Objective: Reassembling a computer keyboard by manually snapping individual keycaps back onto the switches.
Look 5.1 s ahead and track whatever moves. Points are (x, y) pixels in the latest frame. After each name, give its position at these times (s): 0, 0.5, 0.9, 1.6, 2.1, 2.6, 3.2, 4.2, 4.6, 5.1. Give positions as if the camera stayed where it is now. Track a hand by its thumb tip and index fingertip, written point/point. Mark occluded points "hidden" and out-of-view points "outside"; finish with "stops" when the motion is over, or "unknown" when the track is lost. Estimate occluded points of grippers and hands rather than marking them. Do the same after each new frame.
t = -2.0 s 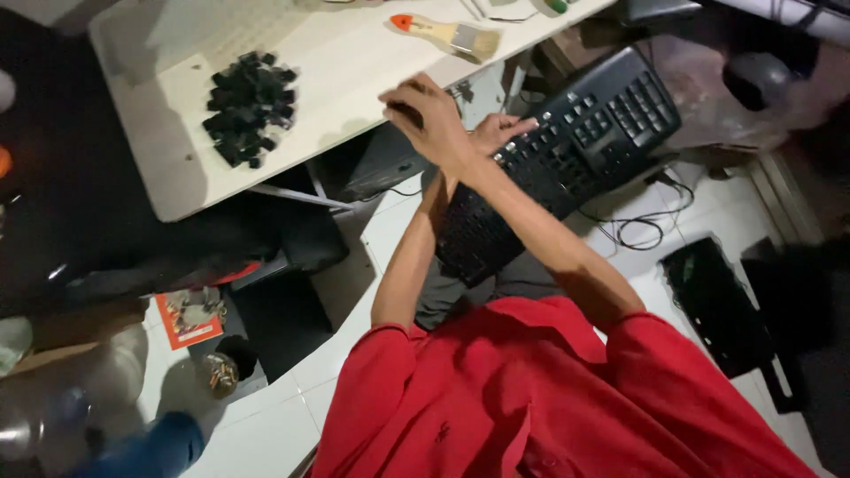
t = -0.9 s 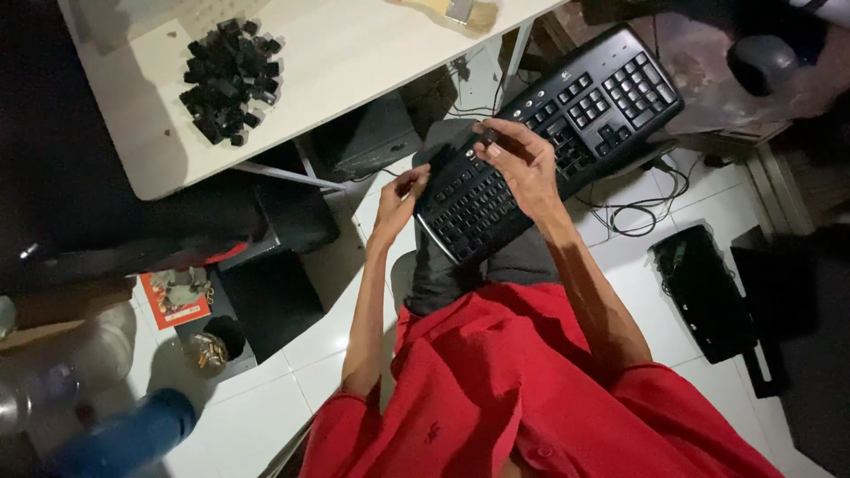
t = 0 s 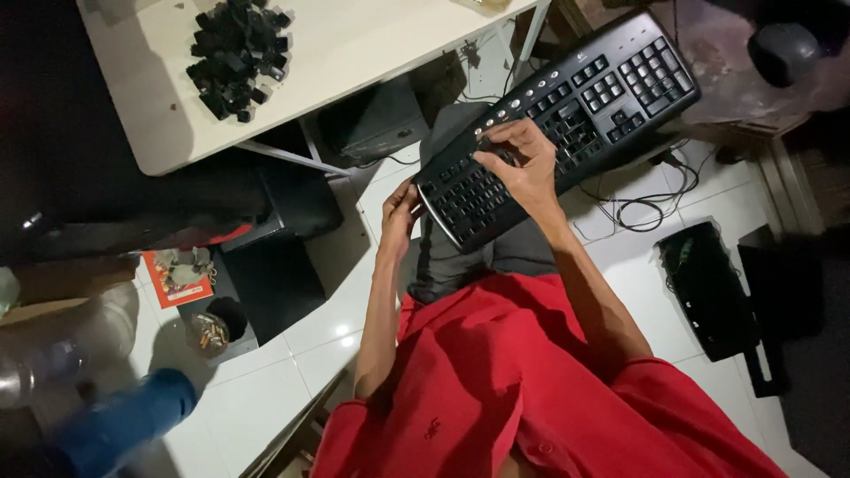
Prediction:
small black keycap: (483, 141) (454, 168) (428, 189) hidden hidden hidden hidden hidden hidden hidden
left hand: (413, 186)/(421, 176) (414, 188)/(421, 180) (420, 191)/(420, 179) (423, 194)/(420, 182) (423, 188)/(419, 176) (427, 189)/(419, 176) (424, 202)/(421, 182) (424, 188)/(425, 182) (433, 190)/(431, 182) (431, 195)/(430, 188)
right hand: (476, 151)/(493, 137) (453, 179)/(450, 159) (434, 196)/(433, 185) (430, 195)/(421, 186) (428, 187)/(418, 180) (423, 187)/(425, 189) (408, 210)/(401, 211) (427, 194)/(429, 181) (430, 193)/(433, 188) (431, 191)/(441, 196)

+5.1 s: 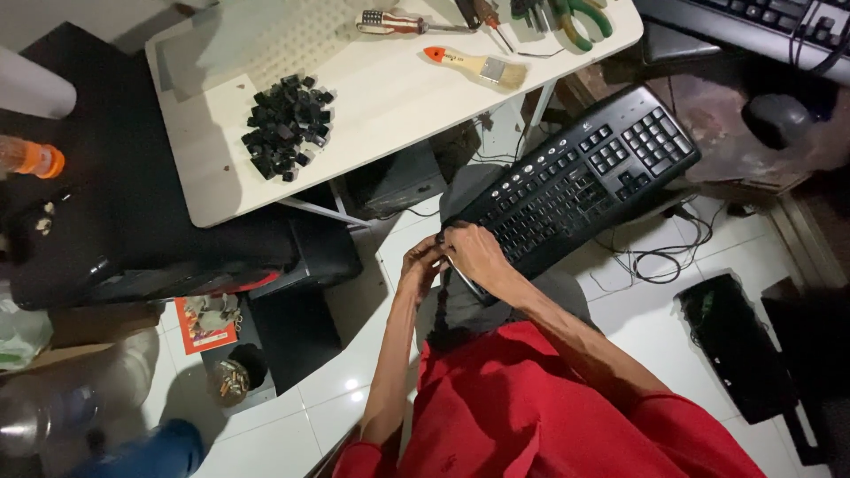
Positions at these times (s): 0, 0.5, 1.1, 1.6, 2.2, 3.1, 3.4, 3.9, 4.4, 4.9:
left hand: (447, 249)/(446, 241) (447, 248)/(446, 237) (445, 249)/(445, 235) (447, 245)/(444, 234) (447, 240)/(442, 232) (437, 235)/(438, 234) (439, 229)/(441, 222) (420, 216)/(430, 207) (400, 208)/(409, 200) (391, 205)/(401, 198)
right hand: (447, 245)/(457, 250) (450, 246)/(454, 246) (445, 253)/(451, 255) (449, 249)/(454, 251) (518, 246)/(521, 249) (571, 233)/(575, 222) (578, 220)/(570, 213) (577, 230)/(570, 226) (615, 213)/(586, 197) (614, 206)/(597, 194)

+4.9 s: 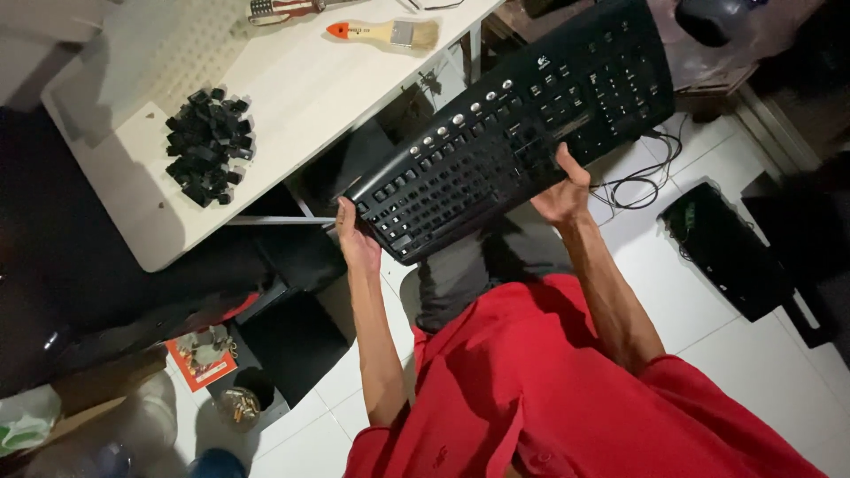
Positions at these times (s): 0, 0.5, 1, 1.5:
black keyboard with missing keycaps: (517, 135) (515, 144) (531, 125) (515, 134)
left hand: (340, 197)/(350, 187) (345, 168)/(358, 156) (488, 162)/(437, 117) (353, 175)/(333, 162)
right hand: (561, 140)/(542, 131) (597, 141)/(574, 132) (612, 135)/(582, 125) (603, 132)/(566, 120)

